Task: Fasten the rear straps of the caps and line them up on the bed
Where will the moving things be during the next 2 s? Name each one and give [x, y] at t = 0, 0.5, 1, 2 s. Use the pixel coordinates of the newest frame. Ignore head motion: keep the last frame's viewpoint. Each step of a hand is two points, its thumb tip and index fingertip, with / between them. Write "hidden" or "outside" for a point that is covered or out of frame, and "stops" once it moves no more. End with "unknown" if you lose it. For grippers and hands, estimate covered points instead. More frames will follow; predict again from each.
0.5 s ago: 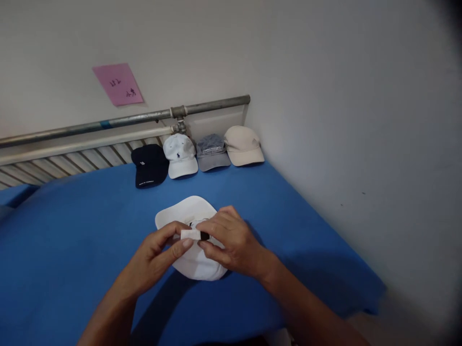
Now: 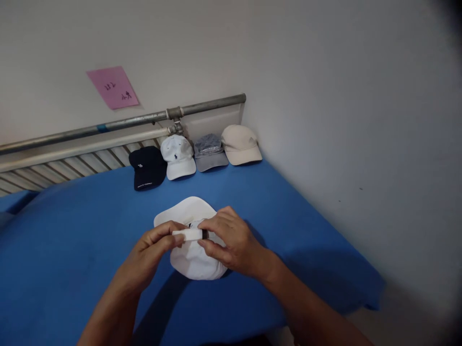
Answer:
white CK baseball cap: [193, 238] [195, 240] [195, 240] [190, 271]
left hand: [183, 234]/[179, 246] [194, 243]/[194, 236] [197, 245]/[193, 254] [165, 284]/[169, 291]
right hand: [199, 239]/[198, 231] [198, 245]/[191, 238] [194, 251]/[196, 244] [215, 244]/[216, 237]

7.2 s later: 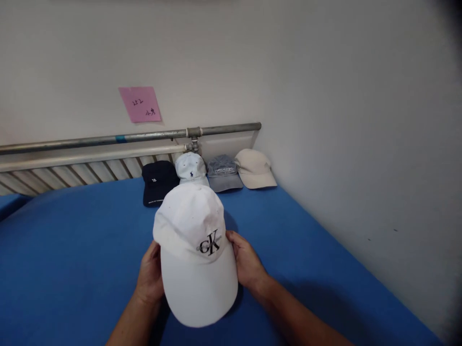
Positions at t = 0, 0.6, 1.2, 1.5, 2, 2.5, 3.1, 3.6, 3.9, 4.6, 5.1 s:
left hand: [169, 236]/[175, 232] [177, 235]/[187, 233] [181, 238]/[194, 230] [180, 236]/[192, 227] [180, 243]/[186, 230] [181, 240]/[188, 229] [181, 238]/[191, 231] [181, 239]/[191, 231] [181, 239]/[190, 230] [174, 238]/[184, 233] [175, 232]/[186, 225]

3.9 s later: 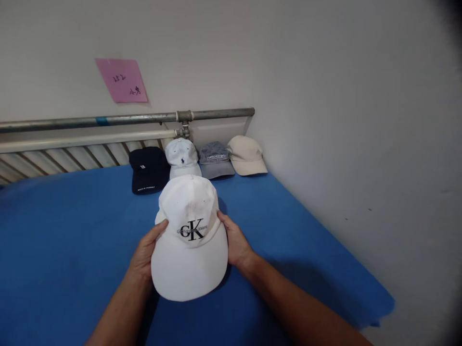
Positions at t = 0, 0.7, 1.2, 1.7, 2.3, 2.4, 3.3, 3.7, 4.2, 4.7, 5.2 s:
left hand: [172, 224]/[182, 216] [165, 223]/[175, 218] [166, 217]/[177, 210] [166, 219]/[177, 211] [167, 219]/[178, 210] [166, 219]/[178, 211] [169, 220]/[182, 213] stops

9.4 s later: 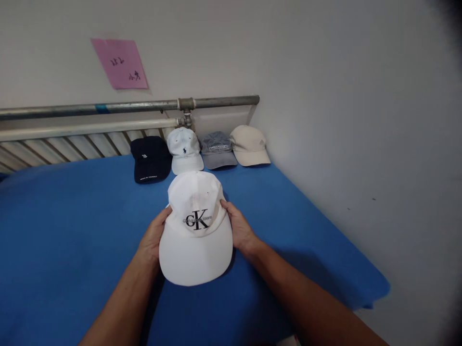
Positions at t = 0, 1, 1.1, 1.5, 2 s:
left hand: [178, 208]/[191, 206] [177, 207]/[189, 205] [177, 207]/[189, 205] [177, 206]/[186, 200] [174, 206]/[184, 199]

